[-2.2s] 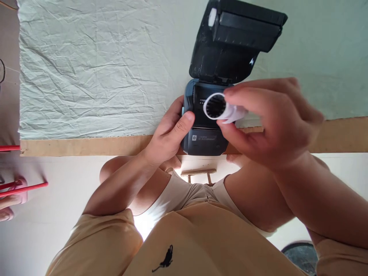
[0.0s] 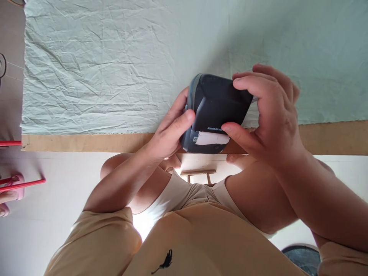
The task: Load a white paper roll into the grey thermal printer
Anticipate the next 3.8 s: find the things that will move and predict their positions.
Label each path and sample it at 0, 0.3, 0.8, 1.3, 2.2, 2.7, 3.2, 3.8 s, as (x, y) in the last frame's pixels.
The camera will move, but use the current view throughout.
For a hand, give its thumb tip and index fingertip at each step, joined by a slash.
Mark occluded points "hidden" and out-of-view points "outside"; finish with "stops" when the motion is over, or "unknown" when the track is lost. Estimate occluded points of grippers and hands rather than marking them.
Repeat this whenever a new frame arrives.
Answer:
grey thermal printer: (215, 113) (212, 114) (212, 115) (216, 117) (214, 121) (216, 118) stops
thin white paper roll with wide black core: (212, 138) (209, 138) (211, 135) (218, 117) (220, 119) (275, 96) (341, 68) (293, 82)
left hand: (187, 109)/(207, 96) (163, 91)/(203, 114) (181, 105)/(203, 112) (194, 123)/(206, 117) (197, 133)/(208, 123) (194, 118)/(206, 118) stops
right hand: (213, 121)/(223, 88) (213, 128)/(222, 87) (228, 133)/(241, 101) (245, 99)/(239, 101) (225, 120)/(217, 114) unknown

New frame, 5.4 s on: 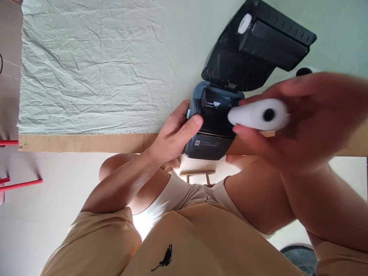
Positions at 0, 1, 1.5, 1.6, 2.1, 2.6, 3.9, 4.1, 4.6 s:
thick white paper roll with narrow core: hidden (218, 116) (213, 119) (213, 119) (216, 137) (212, 143) (209, 143) (208, 143) (211, 135)
left hand: (197, 120)/(207, 118) (198, 123)/(208, 118) (204, 135)/(199, 82) (206, 138)/(195, 79) (205, 142)/(196, 82) (182, 117)/(195, 84) unknown

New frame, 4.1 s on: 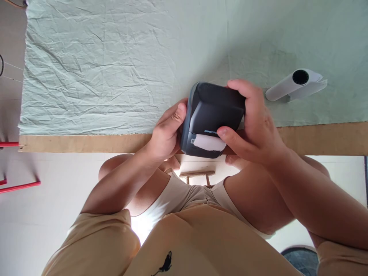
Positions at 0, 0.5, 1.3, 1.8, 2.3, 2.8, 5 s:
thick white paper roll with narrow core: (208, 143) (211, 135) (216, 124) (222, 122) (298, 93) (262, 101) hidden
right hand: (216, 131)/(218, 85) (210, 137)/(225, 93) (232, 110)/(223, 117) (229, 122)/(216, 108) (277, 97)/(247, 84) (236, 111)/(244, 100) unknown

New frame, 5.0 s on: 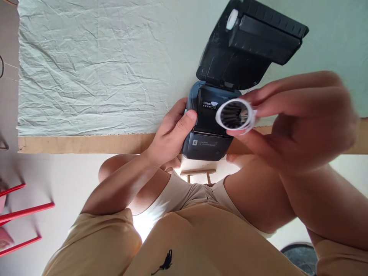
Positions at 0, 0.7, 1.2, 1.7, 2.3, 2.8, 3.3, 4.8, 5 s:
thin white paper roll with wide black core: hidden (210, 123) (213, 120) (212, 140) (206, 141) (206, 142) (204, 141) (216, 119) (214, 119)
left hand: (192, 110)/(208, 114) (189, 116)/(205, 114) (207, 135)/(196, 81) (203, 149)/(193, 81) (199, 125)/(201, 96) (194, 128)/(198, 90) (182, 100)/(202, 88) (199, 119)/(203, 92) (204, 122)/(207, 95)

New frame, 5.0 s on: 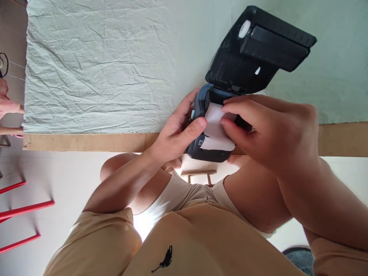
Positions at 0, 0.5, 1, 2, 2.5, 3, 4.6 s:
thin white paper roll with wide black core: (219, 120) (276, 95) (328, 74) (293, 87) stops
thick white paper roll with narrow core: (255, 98) (255, 98) (255, 98) (257, 102) (255, 108) hidden (216, 144)
left hand: (209, 122)/(212, 96) (206, 115)/(212, 97) (200, 107)/(205, 93) (184, 113)/(206, 90) (184, 114)/(206, 89) (185, 113)/(205, 88) (198, 151)/(197, 84)

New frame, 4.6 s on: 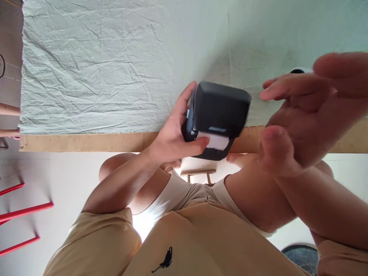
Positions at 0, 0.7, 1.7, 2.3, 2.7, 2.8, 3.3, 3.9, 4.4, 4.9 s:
grey thermal printer: (216, 120) (215, 121) (211, 112) (213, 112) (216, 114) (216, 116) (215, 121) (214, 123) (216, 124) (215, 120)
thick white paper roll with narrow core: (213, 142) (209, 144) (206, 137) (206, 136) (212, 136) (217, 129) (218, 121) (216, 122) (222, 121) (313, 91)
left hand: (196, 149)/(194, 83) (203, 125)/(208, 99) (154, 90)/(193, 120) (157, 74)/(200, 106) (175, 93)/(204, 110) (189, 107)/(208, 114) (188, 112)/(211, 113) (192, 122)/(206, 117) (197, 120)/(208, 118) (188, 108)/(209, 112)
right hand: (257, 123)/(283, 50) (213, 132)/(218, 93) (215, 135)/(228, 69) (211, 137)/(227, 68) (222, 130)/(227, 84) (241, 126)/(247, 85) (248, 110)/(255, 96) (225, 120)/(220, 121) (223, 125)/(218, 109) (294, 82)/(252, 71)

